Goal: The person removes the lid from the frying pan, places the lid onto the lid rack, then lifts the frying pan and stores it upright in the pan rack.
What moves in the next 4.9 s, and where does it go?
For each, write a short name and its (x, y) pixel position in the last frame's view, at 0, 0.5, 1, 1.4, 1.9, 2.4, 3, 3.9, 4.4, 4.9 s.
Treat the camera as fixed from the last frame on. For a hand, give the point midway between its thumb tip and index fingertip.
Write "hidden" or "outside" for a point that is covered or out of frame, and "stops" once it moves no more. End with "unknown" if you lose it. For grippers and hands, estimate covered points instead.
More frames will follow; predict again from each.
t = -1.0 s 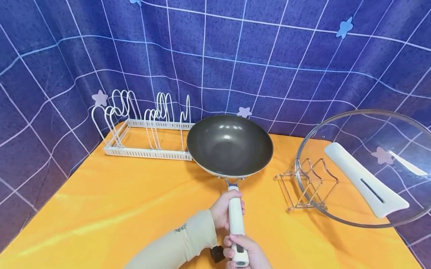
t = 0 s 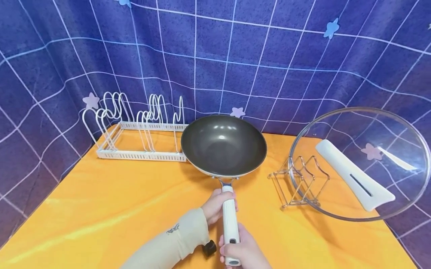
white frying pan with dark interior: (224, 149) (228, 149) (228, 142) (229, 138) (228, 131) (220, 112) (221, 113) (218, 109) (211, 104) (197, 97)
left hand: (231, 197) (234, 199) (236, 191) (237, 188) (237, 183) (231, 181) (229, 184) (230, 187) (229, 188) (221, 188)
right hand: (215, 240) (218, 245) (221, 239) (221, 236) (223, 231) (223, 222) (223, 223) (219, 226) (218, 225) (214, 226)

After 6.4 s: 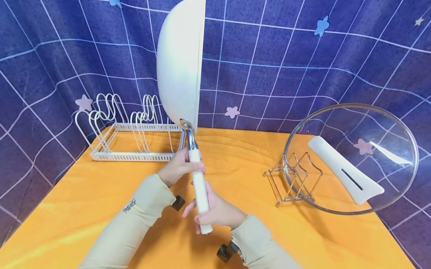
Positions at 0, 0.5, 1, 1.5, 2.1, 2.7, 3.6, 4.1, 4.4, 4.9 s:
white frying pan with dark interior: (181, 72) (174, 70) (170, 70) (158, 71) (154, 71) (152, 73) (152, 82) (152, 81) (155, 83) (160, 84)
left hand: (197, 164) (191, 163) (183, 164) (173, 166) (167, 168) (170, 167) stops
right hand: (189, 201) (182, 203) (174, 204) (163, 208) (158, 209) (159, 211) (162, 214) (162, 213) (161, 213) (158, 211)

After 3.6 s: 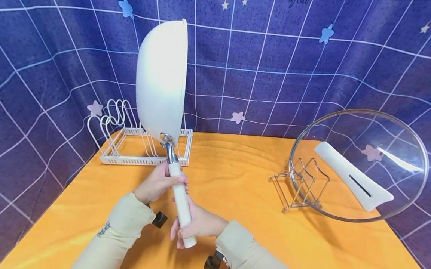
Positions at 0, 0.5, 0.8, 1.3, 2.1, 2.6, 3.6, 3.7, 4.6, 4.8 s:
white frying pan with dark interior: (162, 88) (162, 87) (165, 89) (170, 90) (168, 91) (170, 93) (173, 97) (173, 98) (172, 102) (171, 102)
left hand: (179, 175) (180, 174) (179, 174) (178, 173) (175, 167) (176, 168) (176, 169) (177, 169) (178, 173) (179, 173)
right hand: (169, 217) (169, 216) (168, 215) (166, 213) (162, 207) (162, 207) (161, 208) (162, 208) (165, 209) (167, 210)

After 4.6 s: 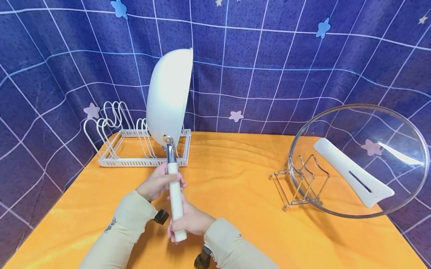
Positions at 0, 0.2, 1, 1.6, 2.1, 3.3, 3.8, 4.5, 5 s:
white frying pan with dark interior: (168, 102) (166, 103) (162, 104) (162, 107) (162, 107) (165, 115) (165, 117) stops
left hand: (176, 174) (177, 174) (176, 176) (176, 179) (176, 179) (176, 184) stops
right hand: (164, 211) (165, 211) (166, 213) (166, 214) (167, 216) (167, 222) stops

